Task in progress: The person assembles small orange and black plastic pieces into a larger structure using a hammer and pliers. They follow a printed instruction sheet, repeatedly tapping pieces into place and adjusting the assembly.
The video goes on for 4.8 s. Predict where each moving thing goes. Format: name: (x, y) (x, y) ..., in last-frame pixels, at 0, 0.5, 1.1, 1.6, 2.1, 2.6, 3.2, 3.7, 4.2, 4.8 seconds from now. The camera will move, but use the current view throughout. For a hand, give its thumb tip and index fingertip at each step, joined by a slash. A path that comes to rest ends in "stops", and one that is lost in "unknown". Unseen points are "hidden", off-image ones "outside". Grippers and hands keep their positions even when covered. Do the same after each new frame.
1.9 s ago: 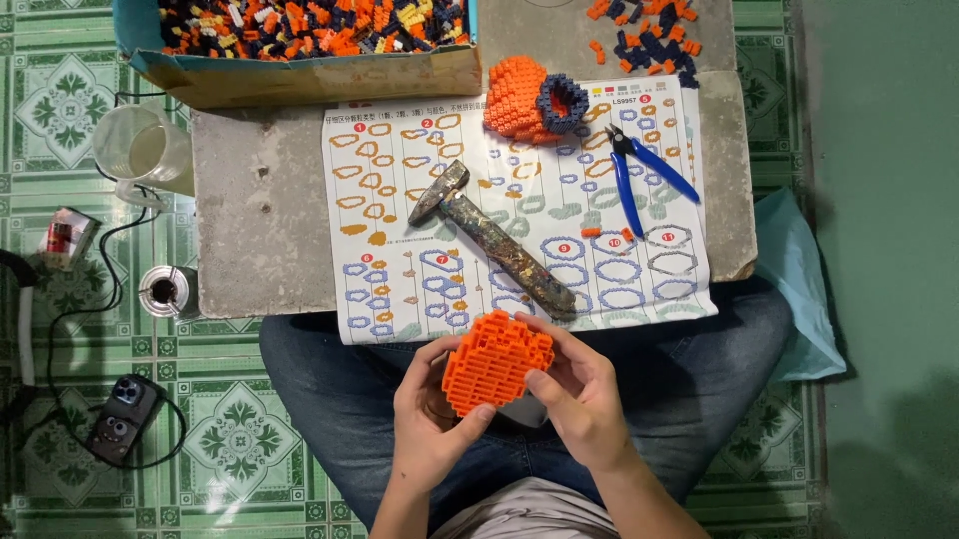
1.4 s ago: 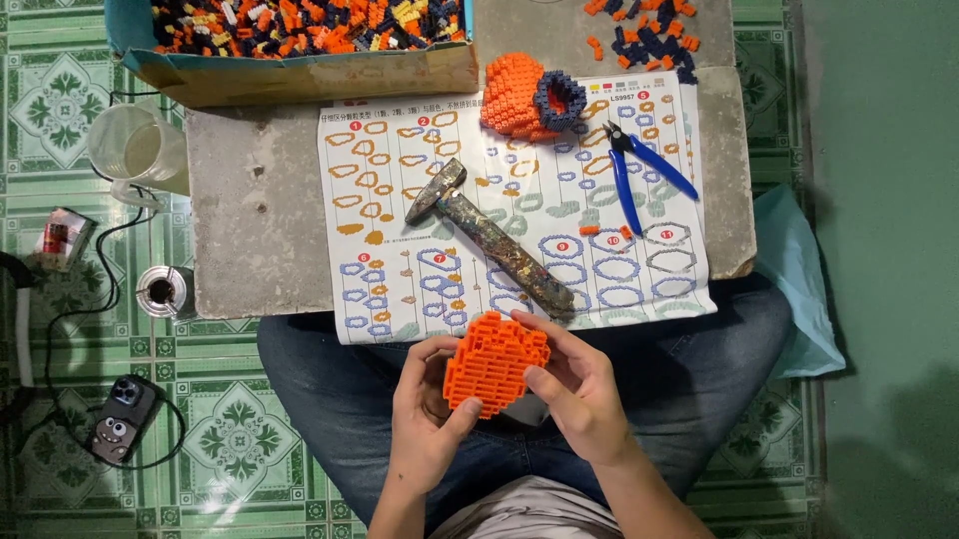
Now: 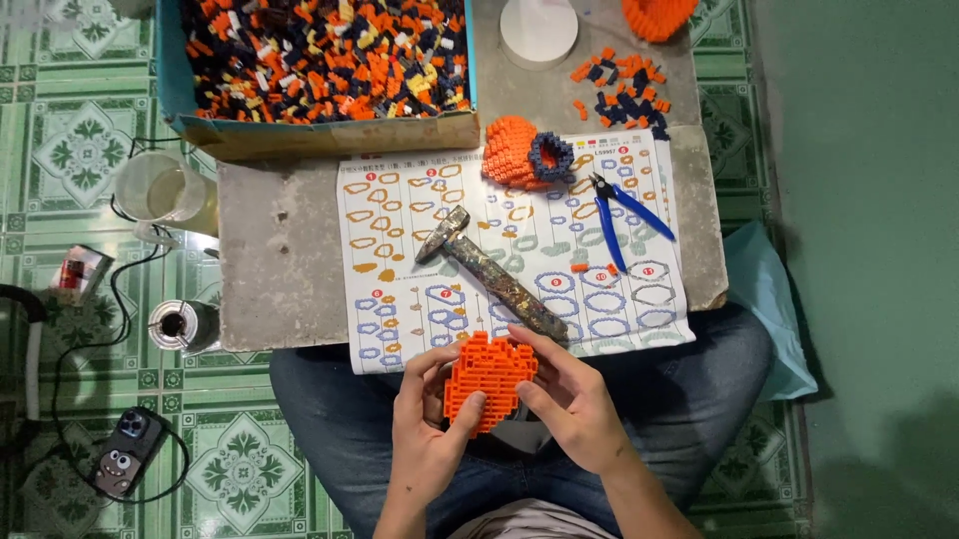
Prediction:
orange and navy brick shoe assembly: (489, 382) (482, 373) (455, 364) (434, 378) (454, 400) (465, 397) (479, 406) stops
small orange brick: (611, 269) hidden hidden (599, 289) (529, 384) (520, 408) (522, 446) (521, 444) (520, 434) (515, 427)
left hand: (481, 400)/(458, 352) (479, 392)/(456, 349) (444, 382)/(429, 340) (430, 391)/(393, 343) (469, 416)/(402, 332) (475, 414)/(438, 332) (511, 465)/(469, 342) (516, 463)/(476, 346) (515, 453)/(472, 347) (518, 446)/(468, 348)
right hand: (519, 392)/(511, 332) (605, 271)/(606, 242) (604, 265)/(608, 243) (600, 298)/(604, 281) (535, 391)/(537, 373) (526, 415)/(528, 401) (532, 457)/(529, 446) (524, 452)/(523, 446) (527, 453)/(527, 434) (535, 450)/(527, 428)

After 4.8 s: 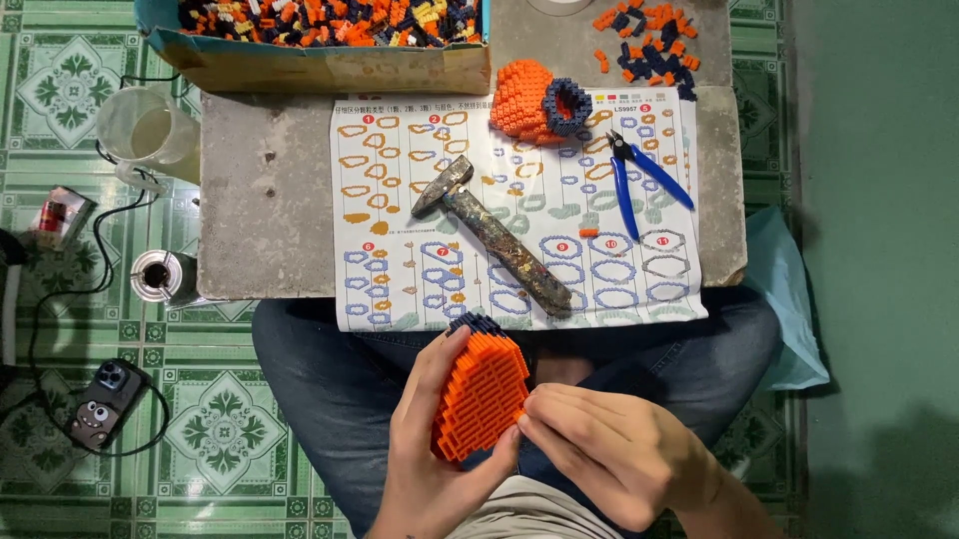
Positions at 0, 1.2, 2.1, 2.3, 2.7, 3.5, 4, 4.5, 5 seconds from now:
orange and navy brick shoe assembly: (479, 389) (464, 375) (406, 342) (407, 345) (423, 358) (453, 376) (457, 379) stops
left hand: (515, 436)/(469, 331) (504, 419)/(448, 318) (443, 375)/(369, 290) (448, 379)/(371, 295) (466, 395)/(392, 302) (495, 418)/(433, 317) (497, 422)/(443, 326) (495, 426)/(444, 332) (496, 421)/(451, 330)
right hand: (533, 441)/(527, 417) (519, 428)/(526, 419) (513, 277)/(513, 226) (517, 270)/(514, 223) (491, 357)/(491, 317) (503, 414)/(501, 402) (504, 417)/(508, 403) (510, 426)/(504, 407) (509, 422)/(513, 408)

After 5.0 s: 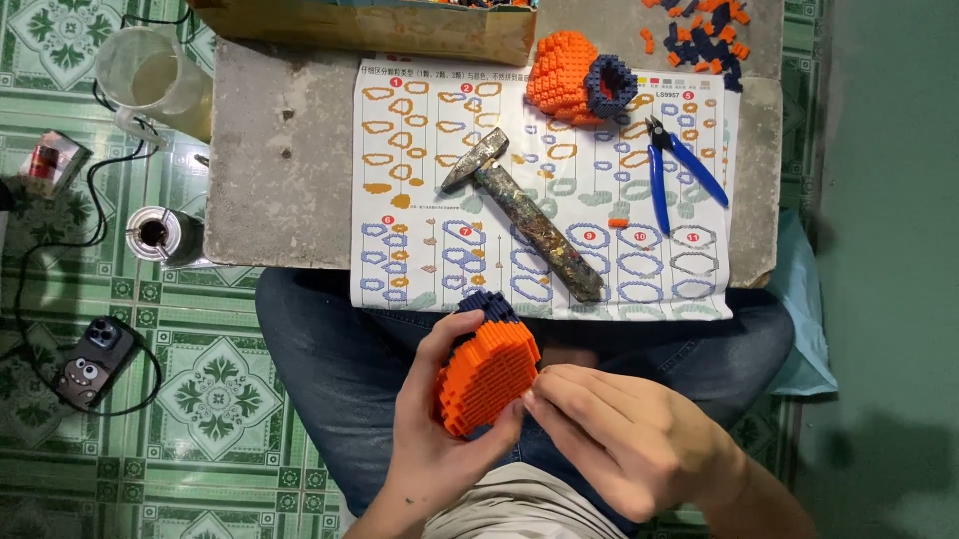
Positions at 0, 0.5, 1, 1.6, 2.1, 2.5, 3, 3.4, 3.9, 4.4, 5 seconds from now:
orange and navy brick shoe assembly: (487, 367) (447, 305) (416, 272) (426, 272) (419, 272) (411, 235) (425, 238) (419, 200) (414, 179) (401, 173) (401, 173)
orange and navy brick shoe assembly: (578, 79) (578, 79) (578, 79) (578, 79) (578, 79) (578, 79) (578, 79) (578, 79) (606, 95) (518, 272) (512, 246)
worn metal hammer: (521, 211) (524, 205) (551, 226) (516, 329) (556, 322) (605, 237) (562, 218) (576, 225) (576, 225) (576, 225) (574, 189)
left hand: (520, 411)/(479, 315) (456, 335)/(415, 248) (424, 280)/(373, 221) (437, 290)/(390, 221) (431, 291)/(379, 223) (434, 267)/(393, 193) (445, 292)/(389, 204) (471, 240)/(378, 167) (453, 232)/(388, 152) (524, 309)/(512, 228) (507, 284)/(526, 242)
right hand: (539, 415)/(545, 401) (537, 271)/(560, 204) (569, 295)/(583, 236) (560, 383)/(542, 338) (594, 378)/(601, 335) (620, 296)/(624, 239) (573, 285)/(569, 235) (575, 180)/(621, 110) (589, 121)/(634, 64) (578, 269)/(593, 218) (591, 243)/(592, 177)

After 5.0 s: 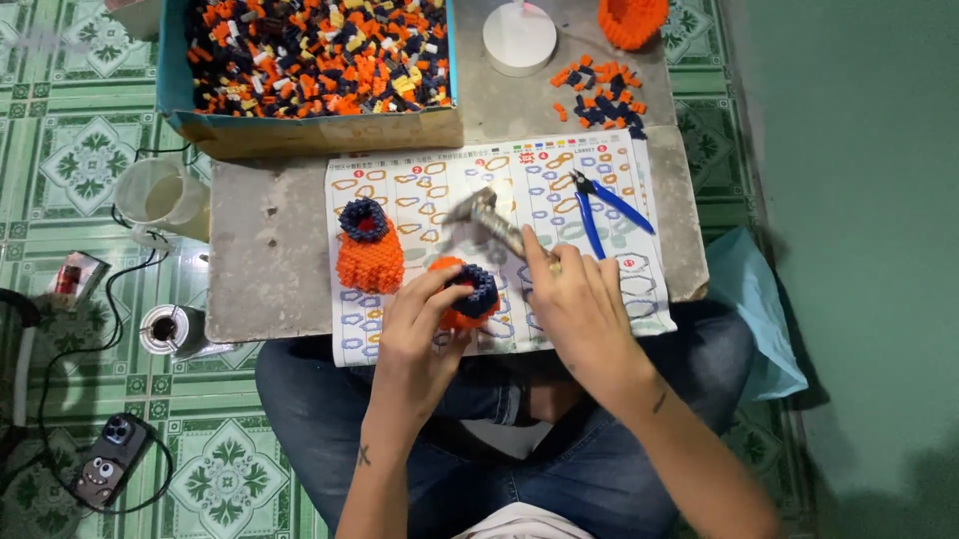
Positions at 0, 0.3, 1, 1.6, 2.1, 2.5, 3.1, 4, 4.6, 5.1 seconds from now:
orange and navy brick shoe assembly: (463, 292) (462, 252) (464, 240) (463, 238) (462, 237) (460, 236) (460, 234) (462, 234) (476, 283) (515, 347)
worn metal hammer: (512, 238) (550, 243) (534, 288) (534, 292) (540, 290) (533, 288) (536, 286) (562, 280) (607, 290) (618, 285)
left hand: (469, 327)/(474, 287) (468, 287)/(476, 246) (462, 286)/(462, 225) (461, 284)/(460, 225) (460, 279)/(463, 222) (458, 277)/(462, 222) (459, 274)/(461, 219) (477, 282)/(460, 222) (456, 305)/(465, 266) (460, 355)/(491, 314)
right hand: (539, 280)/(525, 226) (570, 293)/(558, 230) (580, 342)/(555, 299) (573, 346)/(553, 301) (565, 341)/(555, 302) (562, 335)/(547, 297) (562, 333)/(550, 295) (580, 334)/(592, 279) (608, 347)/(625, 291) (556, 363)/(633, 283)

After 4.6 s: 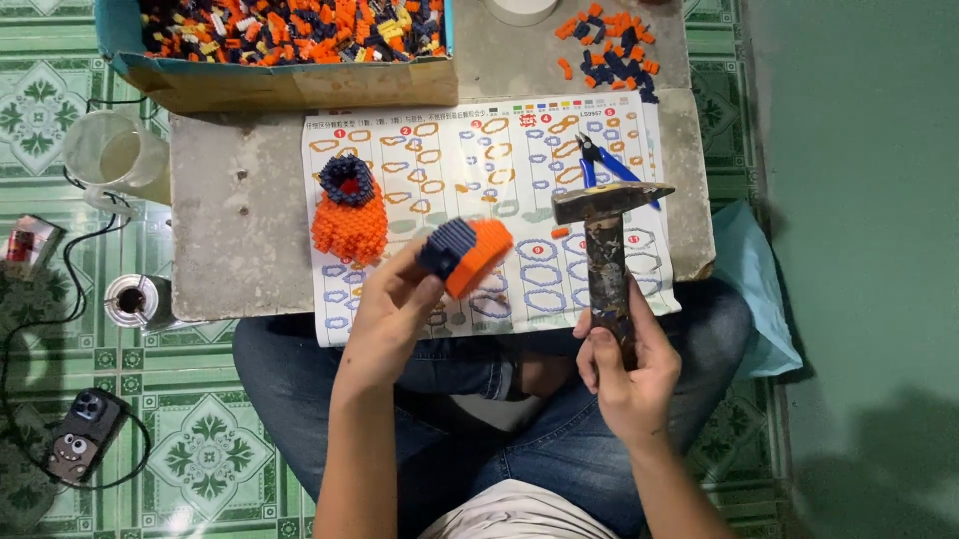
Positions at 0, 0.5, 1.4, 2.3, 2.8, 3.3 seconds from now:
orange and navy brick shoe assembly: (466, 255) (506, 325) (513, 362) (495, 213) stops
worn metal hammer: (607, 266) (621, 261) (642, 330) (541, 277) (541, 275) (524, 285)
left hand: (444, 277)/(454, 235) (447, 331)/(480, 287) (482, 408)/(487, 335) (454, 273)/(469, 192) (451, 276)/(462, 201) (462, 276)/(468, 198)
right hand: (604, 326)/(624, 267) (549, 342)/(636, 260) (556, 391)/(620, 333) (576, 318)/(557, 286) (585, 320)/(567, 281) (560, 317)/(542, 300)

